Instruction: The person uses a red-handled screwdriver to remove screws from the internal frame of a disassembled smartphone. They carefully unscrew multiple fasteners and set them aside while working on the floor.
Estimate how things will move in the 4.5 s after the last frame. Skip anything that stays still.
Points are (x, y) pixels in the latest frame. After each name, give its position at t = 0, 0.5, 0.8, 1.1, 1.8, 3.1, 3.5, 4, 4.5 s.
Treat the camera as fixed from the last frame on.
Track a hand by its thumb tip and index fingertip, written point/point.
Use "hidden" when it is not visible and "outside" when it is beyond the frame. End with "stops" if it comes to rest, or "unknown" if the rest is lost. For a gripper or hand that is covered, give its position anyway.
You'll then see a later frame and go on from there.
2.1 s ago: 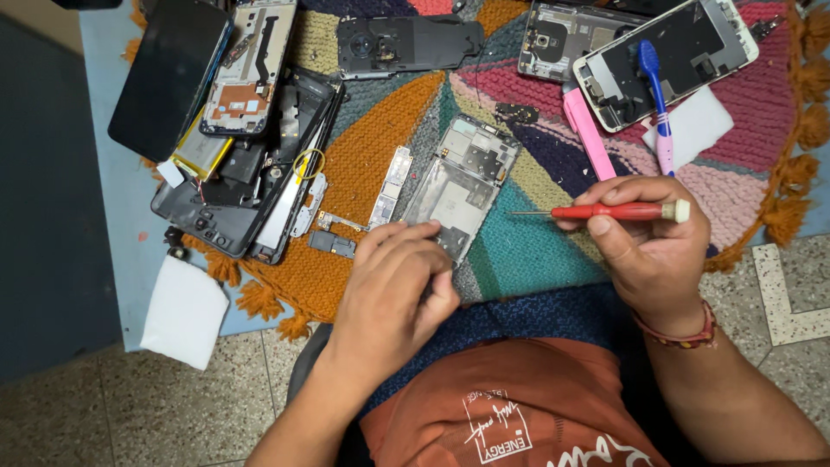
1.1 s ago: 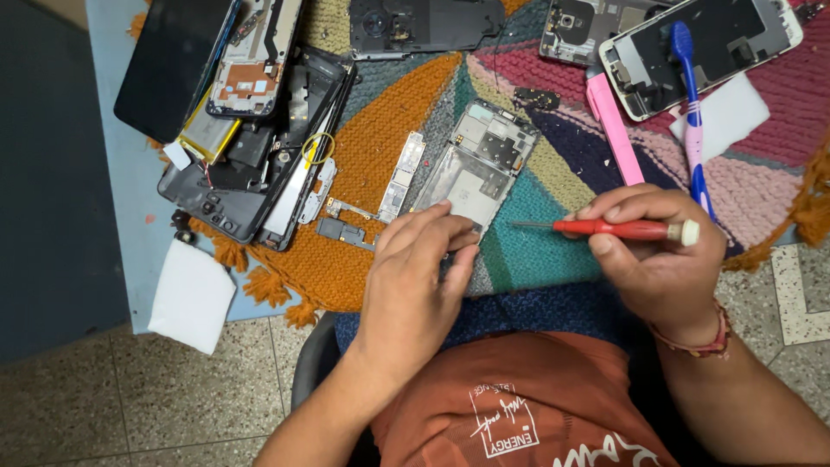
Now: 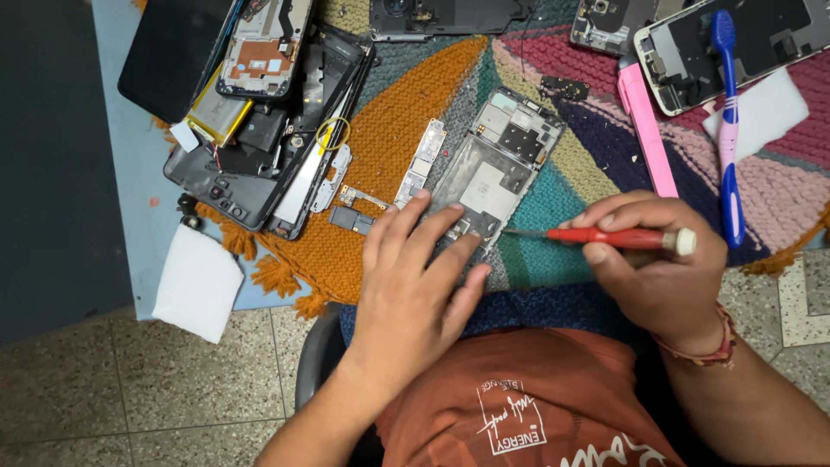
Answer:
red-handled screwdriver: (606, 237) (649, 218) (679, 210) (690, 209) (668, 222) stops
left hand: (482, 274)/(472, 238) (474, 270)/(468, 208) (453, 248)/(442, 201) (332, 216)/(329, 200) (447, 265)/(473, 238) (463, 231)/(473, 214) (472, 216)/(480, 208) (469, 207)/(476, 206) (470, 257)/(480, 244)
right hand: (592, 242)/(611, 224) (636, 225)/(658, 203) (664, 214)/(686, 201) (677, 212)/(701, 200) (654, 226)/(678, 213) (649, 221)/(672, 205) (651, 222)/(675, 204) (653, 220)/(676, 204) (647, 226)/(674, 212)

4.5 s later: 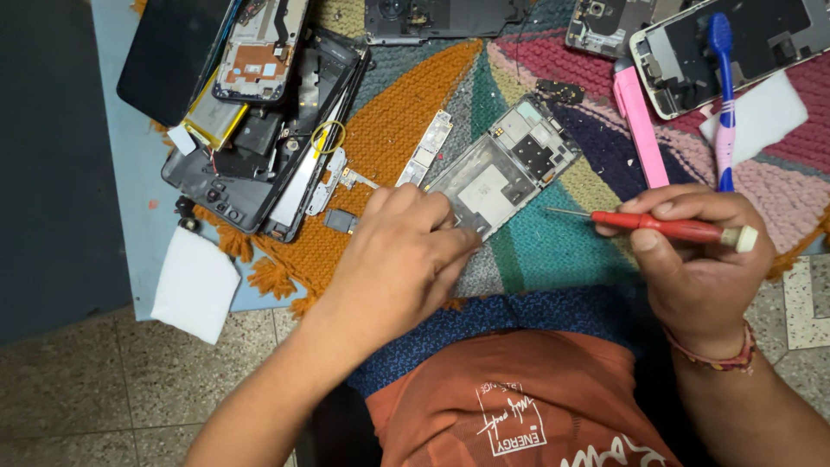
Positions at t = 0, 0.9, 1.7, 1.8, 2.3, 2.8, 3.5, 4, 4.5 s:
red-handled screwdriver: (656, 224) (575, 254) (574, 258) (573, 258) (571, 258) (574, 256) (577, 254) (577, 256) (570, 257)
silver smartphone internal frame: (498, 178) (485, 185) stops
left hand: (463, 260)/(473, 247) (457, 272)/(457, 251) stops
right hand: (640, 228)/(667, 214) (559, 260)/(568, 242) (559, 263)/(572, 244) (558, 264)/(570, 244) (557, 264)/(567, 244) (558, 261)/(567, 245) (563, 260)/(576, 242) (561, 262)/(574, 244) (554, 263)/(564, 247)

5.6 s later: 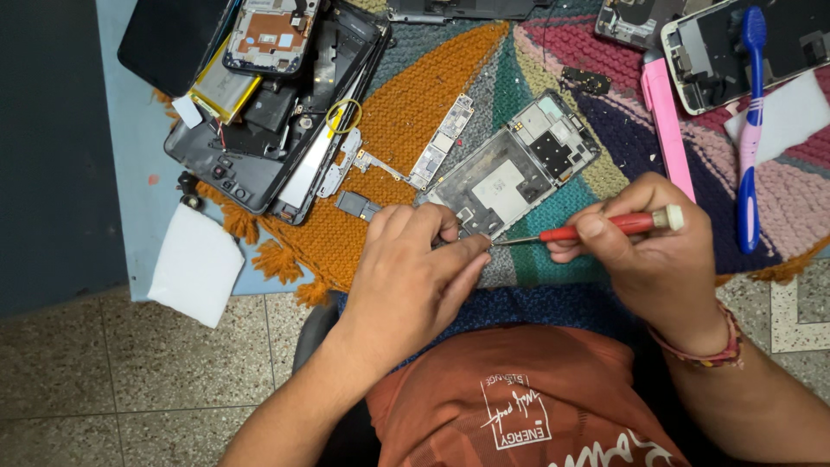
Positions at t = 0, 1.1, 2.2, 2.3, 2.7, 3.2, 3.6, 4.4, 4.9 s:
red-handled screwdriver: (593, 230) (593, 231) (589, 237) stops
right hand: (591, 217)/(607, 221) (587, 220)/(611, 220) (578, 231)/(604, 227) (579, 234)/(604, 229) (578, 242)/(602, 234) (580, 237)/(604, 231) (579, 237)/(604, 230) (583, 233)/(606, 227) (577, 238)/(600, 231)

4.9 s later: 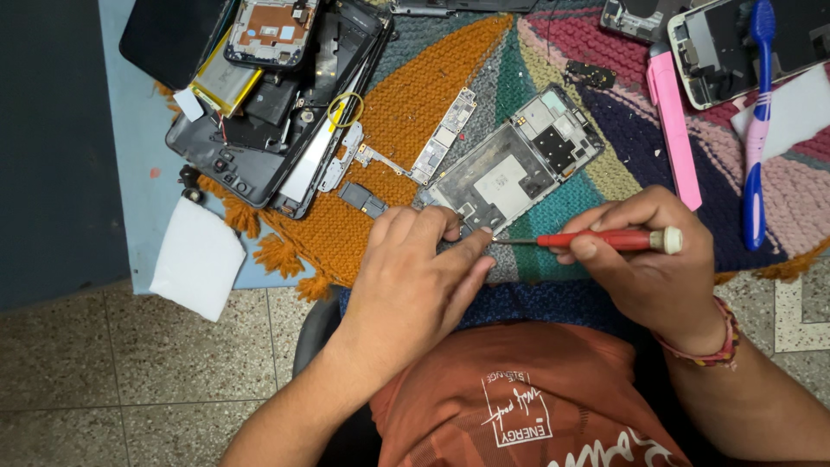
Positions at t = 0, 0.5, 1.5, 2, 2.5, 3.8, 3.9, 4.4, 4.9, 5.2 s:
left hand: (486, 269)/(486, 235) (486, 269)/(485, 236) (486, 268)/(485, 236) (487, 268)/(485, 234) (490, 264)/(490, 237) (492, 261)/(490, 234) (491, 259)/(492, 236) (480, 257)/(486, 235) stops

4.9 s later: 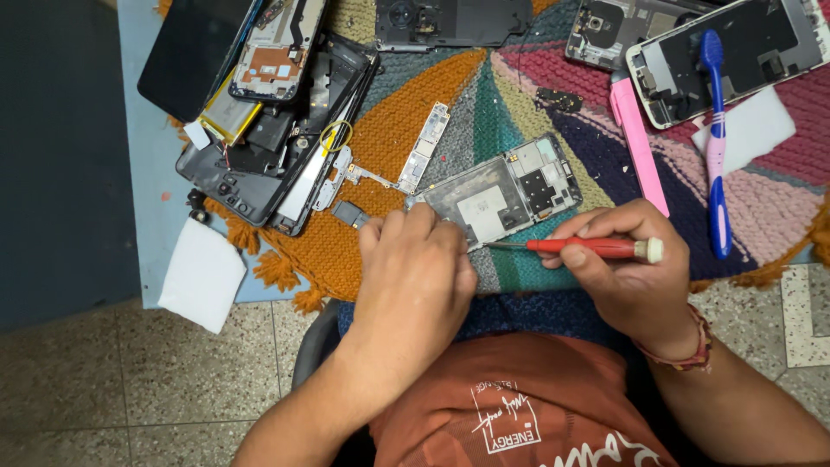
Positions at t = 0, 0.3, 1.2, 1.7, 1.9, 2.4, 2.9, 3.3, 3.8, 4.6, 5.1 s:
left hand: (461, 263)/(457, 250) (463, 262)/(458, 250) (468, 261)/(464, 249) (466, 253)/(460, 240) (454, 254)/(456, 240) (453, 264)/(457, 241) (466, 265)/(462, 249) (467, 263)/(462, 249) (466, 265)/(462, 242) (457, 282)/(464, 250) (459, 281)/(468, 251)

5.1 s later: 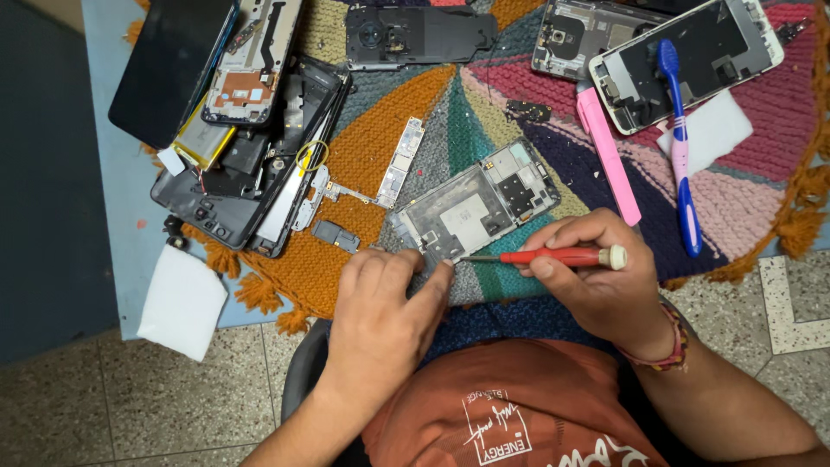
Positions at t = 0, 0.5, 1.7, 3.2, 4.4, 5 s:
left hand: (441, 295)/(447, 265) (443, 287)/(442, 266) (448, 285)/(443, 263) (452, 277)/(448, 267) (449, 281)/(442, 261) (455, 275)/(450, 261)

